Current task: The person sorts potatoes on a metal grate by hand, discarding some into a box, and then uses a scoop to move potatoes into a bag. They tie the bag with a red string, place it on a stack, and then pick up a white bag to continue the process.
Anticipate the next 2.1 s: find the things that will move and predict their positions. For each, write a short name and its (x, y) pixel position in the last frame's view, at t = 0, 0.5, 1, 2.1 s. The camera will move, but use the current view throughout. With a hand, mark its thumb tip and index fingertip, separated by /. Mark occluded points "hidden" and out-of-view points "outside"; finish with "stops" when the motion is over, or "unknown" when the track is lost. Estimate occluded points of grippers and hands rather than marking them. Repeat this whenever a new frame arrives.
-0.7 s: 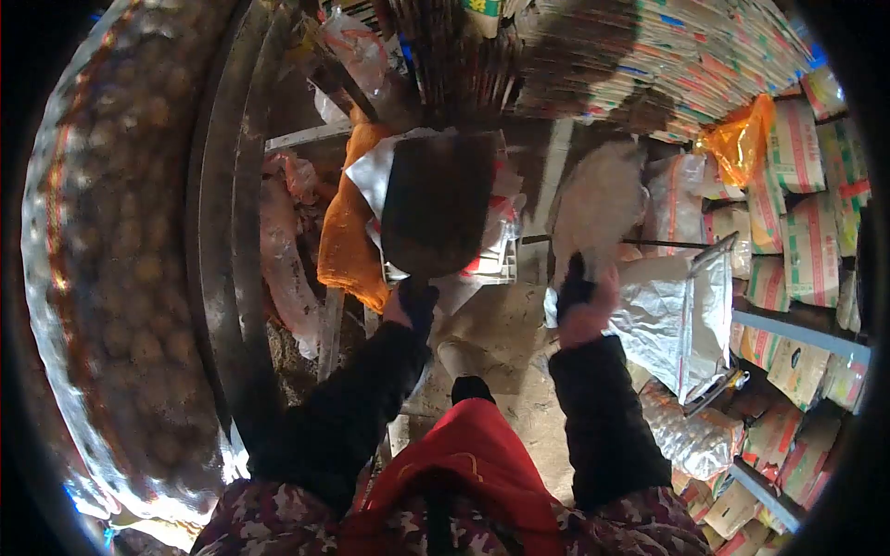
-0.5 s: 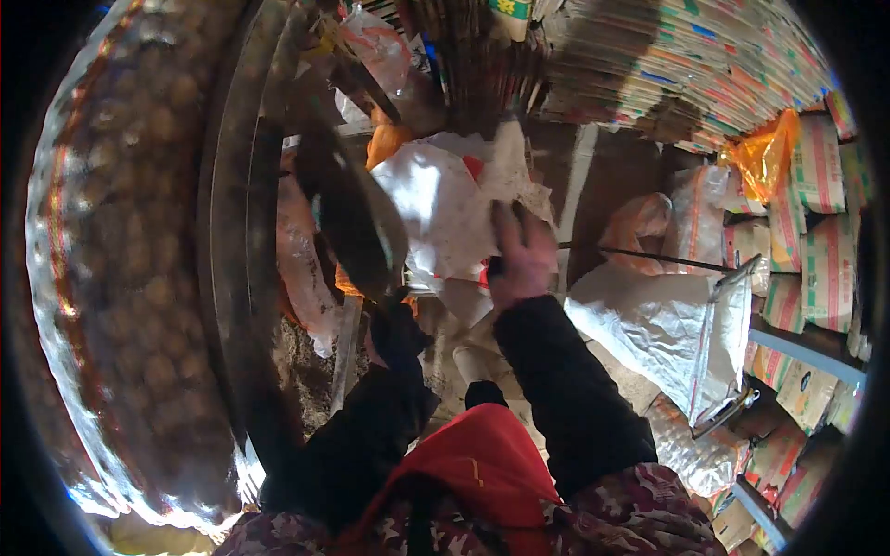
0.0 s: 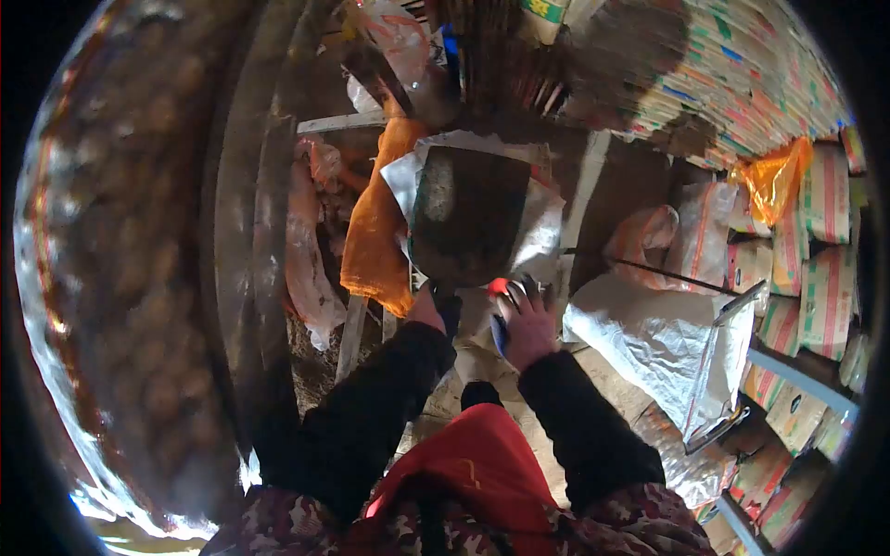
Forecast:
dark metal scoop: (469, 215) (408, 279) hidden hidden
left hand: (455, 299)/(441, 285) (474, 366)/(469, 326) (169, 536)/(150, 531) (144, 533)/(144, 528)
right hand: (494, 322)/(495, 292) (491, 339)/(489, 314) outside (109, 511)/(102, 500)

